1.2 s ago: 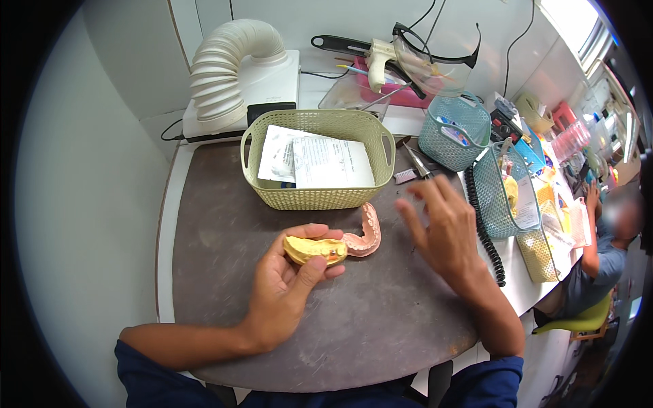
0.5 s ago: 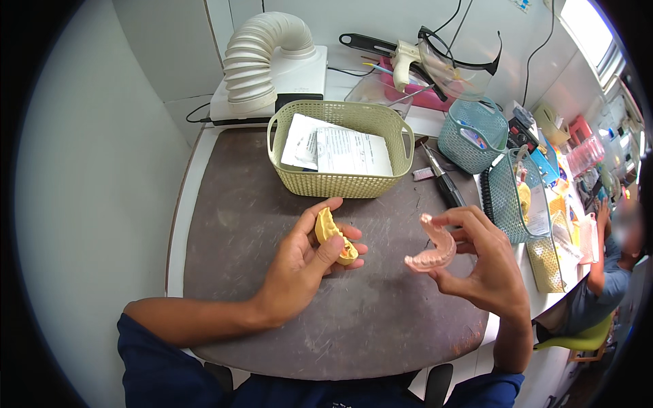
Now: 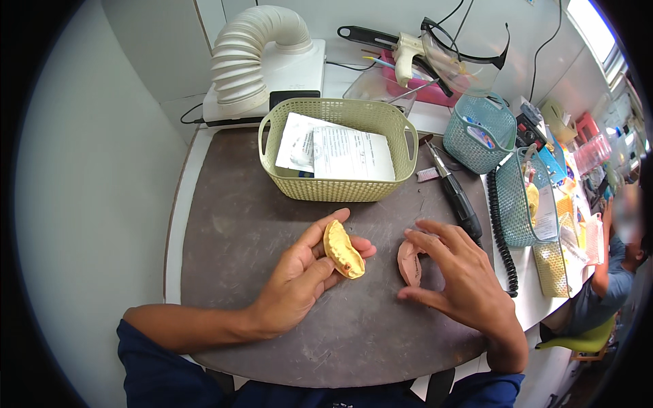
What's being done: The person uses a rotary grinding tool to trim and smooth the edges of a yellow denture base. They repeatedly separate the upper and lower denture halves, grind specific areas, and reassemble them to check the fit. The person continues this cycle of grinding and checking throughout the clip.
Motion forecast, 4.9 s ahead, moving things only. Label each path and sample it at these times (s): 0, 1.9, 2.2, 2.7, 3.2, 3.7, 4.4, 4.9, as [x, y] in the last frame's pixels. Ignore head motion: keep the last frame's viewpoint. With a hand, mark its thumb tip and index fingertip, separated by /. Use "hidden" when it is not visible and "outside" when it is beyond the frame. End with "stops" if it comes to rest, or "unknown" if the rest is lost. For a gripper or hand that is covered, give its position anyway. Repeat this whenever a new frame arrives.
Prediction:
yellow dental model: [343, 250] [362, 265] [364, 268] [366, 271] [370, 274] [369, 274] [361, 276] [361, 279]
pink dental model: [409, 262] [408, 260] [399, 265] [396, 268] [399, 270] [399, 269] [386, 260] [380, 256]
left hand: [341, 257]/[342, 213] [360, 274]/[360, 238] [361, 279]/[363, 240] [365, 284]/[367, 244] [370, 296]/[373, 242] [366, 293]/[364, 252] [368, 295]/[355, 219] [374, 295]/[356, 219]
right hand: [409, 284]/[417, 238] [401, 300]/[412, 221] [391, 307]/[402, 228] [386, 311]/[399, 231] [387, 314]/[402, 232] [387, 318]/[406, 227] [392, 295]/[395, 240] [365, 311]/[395, 246]

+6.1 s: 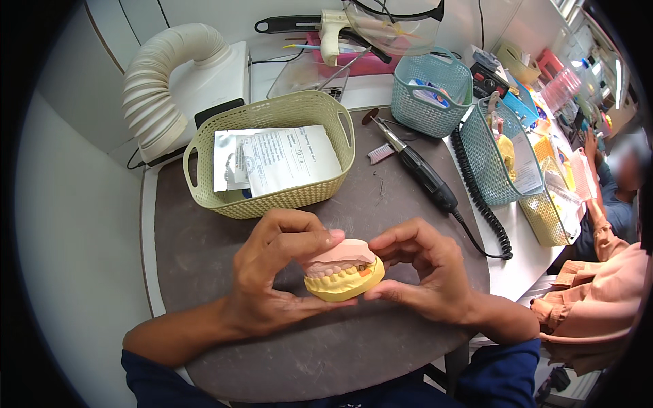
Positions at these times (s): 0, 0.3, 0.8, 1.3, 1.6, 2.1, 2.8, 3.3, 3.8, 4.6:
yellow dental model: [345, 283] [347, 287] [349, 291] [350, 292] [349, 292] [337, 271] [327, 257] [318, 245] [330, 270] [344, 278]
pink dental model: [341, 257] [341, 261] [343, 263] [344, 265] [344, 267] [332, 245] [349, 281] [340, 271] [318, 245] [337, 252]
left hand: [349, 299]/[342, 232] [352, 302]/[343, 237] [355, 306]/[343, 243] [356, 305]/[344, 243] [357, 306]/[345, 247] [337, 303]/[334, 226] [301, 240]/[370, 256] [283, 235]/[353, 244] [334, 289]/[321, 232] [349, 291]/[338, 237]
right hand: [370, 294]/[372, 248] [370, 298]/[378, 255] [371, 303]/[378, 259] [371, 308]/[382, 262] [367, 312]/[383, 263] [362, 322]/[368, 221] [355, 317]/[369, 242] [357, 309]/[366, 229] [350, 287]/[347, 253] [363, 287]/[353, 249]

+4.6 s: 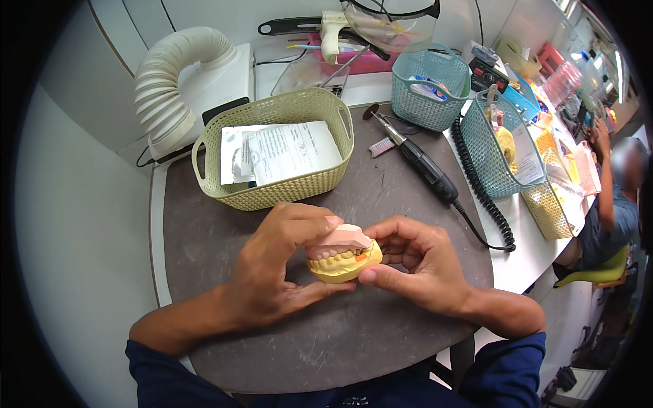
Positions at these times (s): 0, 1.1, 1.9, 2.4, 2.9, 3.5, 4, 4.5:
yellow dental model: [345, 266] [344, 250] [334, 257] [331, 262] stops
pink dental model: [339, 241] [331, 211] stops
black rotary grinding tool: [422, 162] [422, 162] [422, 233] [413, 261] stops
left hand: [350, 280]/[338, 225] [341, 271]/[344, 225] [346, 277]/[352, 240] [350, 284]/[356, 244] unknown
right hand: [363, 276]/[355, 239] [372, 271]/[382, 232] [386, 258]/[418, 224] [370, 279]/[418, 253] unknown

